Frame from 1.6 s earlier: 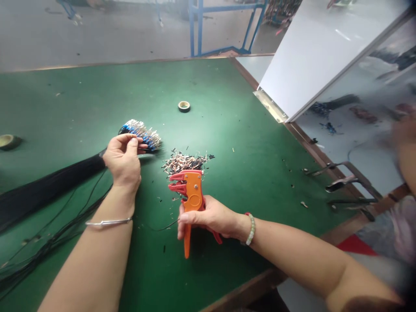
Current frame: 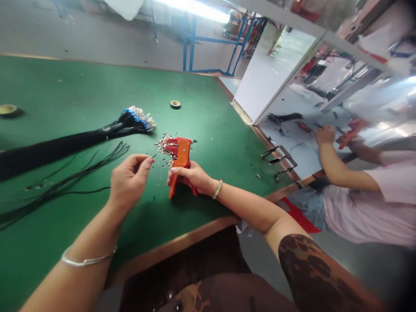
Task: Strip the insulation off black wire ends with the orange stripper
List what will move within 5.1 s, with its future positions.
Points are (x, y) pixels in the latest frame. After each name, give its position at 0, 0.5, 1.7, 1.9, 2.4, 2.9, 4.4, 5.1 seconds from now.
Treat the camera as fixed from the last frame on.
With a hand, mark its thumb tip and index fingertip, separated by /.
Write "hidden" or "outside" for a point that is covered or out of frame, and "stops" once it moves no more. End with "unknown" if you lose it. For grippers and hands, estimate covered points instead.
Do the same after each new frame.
orange and red wire stripper: (182, 159) (176, 162) (180, 169) (181, 170) (185, 163) (183, 164) stops
single thin black wire: (153, 158) (147, 155) (154, 166) (154, 165) (152, 161) (155, 162) (156, 167) (151, 165)
left hand: (152, 161)/(153, 163) (145, 160)/(147, 162) (152, 169)/(156, 170) (153, 168)/(155, 170) (148, 165)/(151, 164) (152, 166)/(155, 165) (153, 169)/(156, 170) (144, 162)/(150, 156)
right hand: (170, 170)/(171, 170) (170, 177)/(167, 179) (169, 185)/(172, 191) (167, 185)/(171, 191) (170, 173)/(178, 182) (169, 176)/(178, 183) (171, 187)/(174, 190) (166, 184)/(175, 188)

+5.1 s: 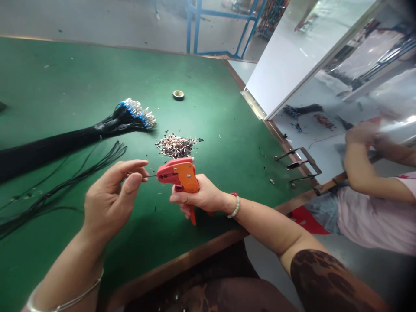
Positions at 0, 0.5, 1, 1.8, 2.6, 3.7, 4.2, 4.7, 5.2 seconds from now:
orange and red wire stripper: (187, 179) (186, 181) (189, 174) (182, 204) stops
single thin black wire: (149, 177) (152, 179) (149, 171) (169, 179) (159, 173) (174, 182) (177, 185) stops
left hand: (140, 174)/(148, 166) (148, 180)/(150, 186) (144, 175)/(147, 175) (163, 184)/(167, 183) (156, 178)/(154, 178) (169, 186)/(171, 189) (174, 189)/(177, 192) (173, 188)/(175, 194) (171, 188)/(173, 194)
right hand: (168, 202)/(179, 201) (166, 209)/(180, 201) (179, 195)/(180, 192) (176, 186)/(174, 176) (200, 149)/(197, 150) (184, 173)/(185, 176) (178, 180)/(179, 184) (177, 182)/(178, 186) (180, 181)/(175, 185)

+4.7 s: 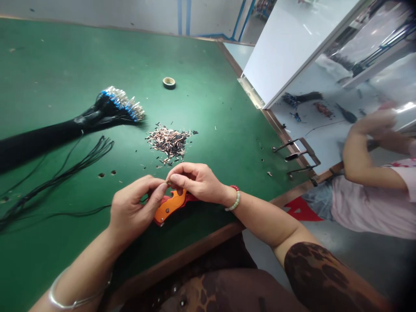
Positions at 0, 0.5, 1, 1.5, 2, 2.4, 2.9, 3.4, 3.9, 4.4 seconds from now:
left hand: (165, 186)/(168, 192) (163, 187)/(166, 192) (163, 184)/(165, 191) (161, 182)/(161, 185) (162, 182)/(161, 184) (160, 181)/(160, 184) (165, 183)/(163, 187) (164, 183)/(161, 186) (164, 183)/(163, 187) (167, 186)/(168, 190)
right hand: (168, 180)/(170, 183) (171, 179)/(167, 183) (167, 186)/(169, 183) (167, 185)/(169, 184) (168, 182)/(170, 180) (165, 188)/(169, 185) (164, 191)/(169, 179) (172, 175)/(171, 169) (171, 176)/(172, 176) (165, 184)/(178, 195)

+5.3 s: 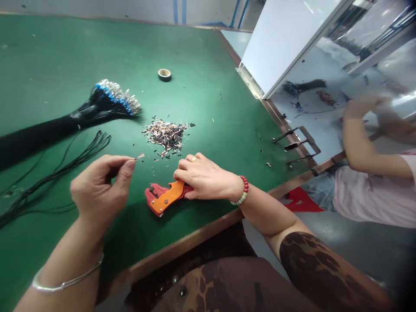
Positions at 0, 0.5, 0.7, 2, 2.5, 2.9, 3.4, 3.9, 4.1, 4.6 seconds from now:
orange and red wire stripper: (173, 192) (175, 183) (172, 159) (154, 161) (154, 164) (158, 165) (166, 145) (180, 147) (177, 156) (173, 164)
single thin black wire: (135, 159) (118, 152) (114, 149) (143, 167) (145, 171) (147, 171) (149, 168) (126, 159) (129, 159) (133, 161)
left hand: (132, 165)/(132, 164) (120, 157)/(117, 151) (116, 157)/(113, 150) (140, 172)/(143, 177) (142, 176)/(148, 182) (144, 176)/(148, 183) (143, 175)/(150, 172) (121, 166)/(126, 164) (124, 167)/(129, 166) (129, 168)/(135, 167)
right hand: (185, 192)/(181, 181) (191, 184)/(188, 174) (190, 169)/(184, 154) (161, 197)/(153, 176) (158, 192)/(159, 182) (158, 191)/(163, 182) (164, 170)/(171, 166) (175, 172)/(169, 167) (173, 179)/(167, 179) (173, 190)/(158, 184)

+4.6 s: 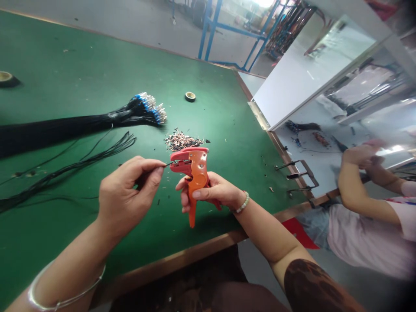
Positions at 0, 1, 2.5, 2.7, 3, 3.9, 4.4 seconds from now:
left hand: (161, 170)/(165, 170) (162, 173)/(166, 174) (156, 164)/(157, 165) (157, 164)/(158, 166) (156, 166)/(159, 166) (164, 171)/(166, 173) (164, 173)/(164, 176)
right hand: (195, 196)/(179, 189) (183, 197)/(183, 193) (192, 185)/(191, 184) (195, 188)/(191, 184) (192, 193)/(188, 187) (188, 200)/(185, 194) (185, 198)/(185, 192)

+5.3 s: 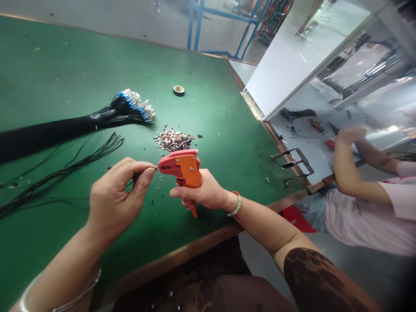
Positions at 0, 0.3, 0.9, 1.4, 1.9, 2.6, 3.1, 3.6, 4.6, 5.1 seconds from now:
orange and red wire stripper: (189, 172) (189, 170) (203, 157) (201, 160) (217, 148) (203, 147) (191, 147) (186, 158) (180, 169) (183, 170)
single thin black wire: (157, 168) (157, 166) (168, 173) (174, 177) (164, 173) (163, 169) (162, 169) (162, 170) (166, 175) (169, 178)
left hand: (152, 172)/(155, 173) (153, 172)/(157, 169) (162, 175)/(164, 178) (168, 181)/(170, 182) (161, 176)/(161, 179) (159, 173)/(158, 177) (158, 172)/(158, 175) (158, 174)/(158, 175) (164, 179)/(165, 178) (166, 181)/(169, 182)
right hand: (167, 199)/(183, 192) (168, 192)/(186, 190) (180, 177)/(185, 162) (178, 177)/(184, 168) (194, 155)/(199, 152) (193, 156)/(199, 147) (190, 170)/(187, 159) (178, 188)/(170, 173) (170, 198)/(171, 189) (168, 197)/(175, 194)

